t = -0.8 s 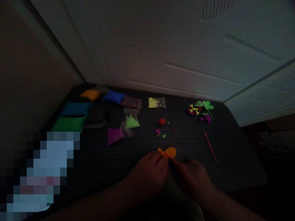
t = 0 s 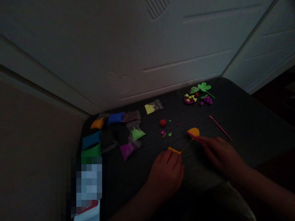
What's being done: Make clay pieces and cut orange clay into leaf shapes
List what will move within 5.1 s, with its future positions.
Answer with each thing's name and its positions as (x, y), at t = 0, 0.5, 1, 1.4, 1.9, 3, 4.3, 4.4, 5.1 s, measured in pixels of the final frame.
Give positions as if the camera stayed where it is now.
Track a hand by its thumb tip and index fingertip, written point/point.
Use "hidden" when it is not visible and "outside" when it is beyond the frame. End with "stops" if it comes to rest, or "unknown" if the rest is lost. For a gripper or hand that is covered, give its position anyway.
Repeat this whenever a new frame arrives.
pink plastic clay knife: (199, 140) (186, 154) (187, 155) (188, 156) (195, 142) (188, 143) (190, 114) (189, 114) (192, 118)
small rounded orange clay piece: (194, 132) (182, 146) (183, 148) (185, 148) (192, 134) hidden (175, 143) (175, 142) (176, 139)
long flat orange clay piece: (174, 152) (173, 151) (174, 150) (174, 151) hidden (141, 158) stops
left hand: (183, 166)/(183, 157) (184, 166)/(183, 157) (183, 166)/(183, 157) (184, 166)/(183, 156) (180, 162)/(180, 150) (183, 153)/(185, 145) (177, 145)/(178, 139) (176, 146)/(178, 138) (170, 145)/(170, 130)
right hand: (203, 147)/(195, 138) (194, 165)/(184, 154) (194, 165)/(185, 155) (195, 165)/(185, 154) (200, 149)/(194, 140) (194, 143)/(193, 144) (196, 120)/(191, 115) (195, 120)/(191, 115) (180, 137)/(176, 134)

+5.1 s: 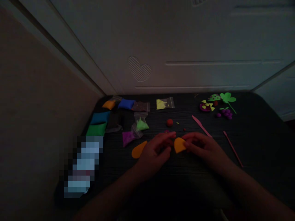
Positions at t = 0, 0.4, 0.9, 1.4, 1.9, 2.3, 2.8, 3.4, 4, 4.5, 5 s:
pink plastic clay knife: (202, 127) (202, 127) (202, 127) (202, 127) (202, 127) (202, 127) (202, 127) (202, 127) (202, 127) (202, 127) (200, 136)
small rounded orange clay piece: (180, 145) (181, 146) (180, 152) (180, 158) hidden hidden hidden (180, 160) stops
red clay lump: (170, 122) (170, 122) (170, 122) (170, 122) (170, 122) (170, 122) (170, 122) (170, 122) (177, 150) (164, 175) (164, 175)
left hand: (171, 148)/(175, 133) (178, 150)/(181, 148) (181, 155)/(180, 148) (163, 135)/(167, 137) (141, 129)/(149, 130) (141, 128)/(149, 130) (144, 132)/(152, 132) (177, 154)/(179, 147) (180, 158)/(179, 142) (164, 180)/(163, 171) (164, 181)/(159, 173)
right hand: (184, 143)/(181, 139) (184, 147)/(181, 143) (181, 151)/(180, 153) (183, 151)/(185, 150) (160, 138)/(158, 132) (156, 140)/(157, 132) (154, 143)/(152, 129) (174, 127)/(173, 114) (179, 155)/(177, 146) (203, 129)/(205, 128) (203, 145)/(202, 142)

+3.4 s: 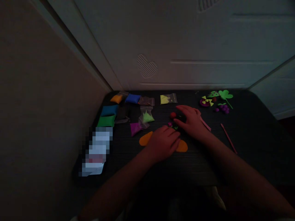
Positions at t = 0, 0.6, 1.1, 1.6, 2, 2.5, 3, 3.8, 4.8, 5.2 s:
pink plastic clay knife: (205, 123) (205, 123) (202, 120) (200, 127) (174, 164) stops
red clay lump: (173, 115) (180, 136) (168, 159) stops
left hand: (180, 140)/(181, 136) (183, 143)/(182, 130) (168, 163)/(167, 156) (168, 165)/(164, 158) (168, 164)/(165, 157) (168, 165)/(165, 155) (168, 165)/(164, 152) (163, 167)/(169, 159) (169, 165)/(169, 159) (169, 165)/(168, 159)
right hand: (176, 119)/(176, 107) (182, 139)/(180, 134) (202, 122)/(204, 121) (202, 134)/(202, 132) (183, 175)/(175, 167) (181, 173)/(174, 166) (181, 174)/(174, 166) (179, 172)/(173, 164) stops

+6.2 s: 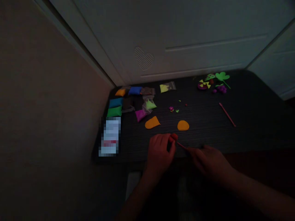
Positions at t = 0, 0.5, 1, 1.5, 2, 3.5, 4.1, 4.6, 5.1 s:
pink plastic clay knife: (183, 147) (201, 113) (199, 111) stops
red clay lump: (173, 138) (174, 138) (171, 140) (169, 142) (165, 139) (162, 100) stops
red clay lump: hidden hidden hidden (175, 143) (182, 138) (200, 120) (200, 118) (201, 119) (201, 121)
left hand: (173, 142)/(172, 136) (174, 143)/(171, 131) (173, 145)/(170, 134) (171, 148)/(168, 136) (167, 145)/(166, 134) (183, 122)/(179, 119) (183, 122)/(181, 117) (180, 124)/(181, 120) (154, 128)/(156, 123)
right hand: (195, 156)/(187, 150) (203, 115)/(204, 112) (182, 147)/(173, 137) (177, 148)/(172, 141) (187, 142)/(181, 136) (202, 125)/(197, 119) (203, 123)/(200, 117) (197, 115)/(191, 112) (158, 125)/(157, 112)

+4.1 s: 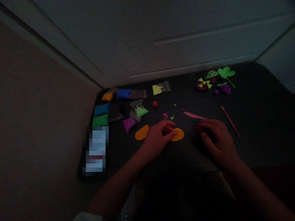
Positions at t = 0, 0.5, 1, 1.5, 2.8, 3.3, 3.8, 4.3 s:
small rounded orange clay piece: (177, 134) (178, 146) hidden hidden hidden hidden (175, 149) (175, 149)
left hand: (178, 133)/(176, 127) (175, 137)/(177, 130) (140, 149)/(143, 143) (129, 176)/(134, 165) (128, 147)/(130, 140) (130, 146)/(131, 139) stops
right hand: (202, 134)/(199, 127) (195, 127)/(188, 123) (150, 137)/(149, 121) (148, 141)/(147, 122) (142, 133)/(142, 121) (151, 142)/(149, 129) (158, 132)/(155, 128) (147, 139)/(152, 133)

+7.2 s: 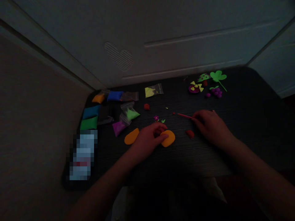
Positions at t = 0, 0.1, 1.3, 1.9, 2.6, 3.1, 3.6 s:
pink plastic clay knife: (189, 117) (193, 115) (190, 116) (200, 109) (208, 105) (210, 103) (212, 105)
left hand: (168, 135)/(167, 130) (168, 134)/(167, 129) (176, 118)/(182, 108) (189, 123)/(187, 117) (177, 112)/(186, 103) (171, 113)/(172, 106) (167, 134)/(166, 133)
right hand: (193, 120)/(192, 119) (195, 118)/(195, 117) (188, 131)/(188, 126) (195, 122)/(196, 119) (200, 116)/(200, 111) (205, 113)/(210, 113) (206, 113)/(211, 112)

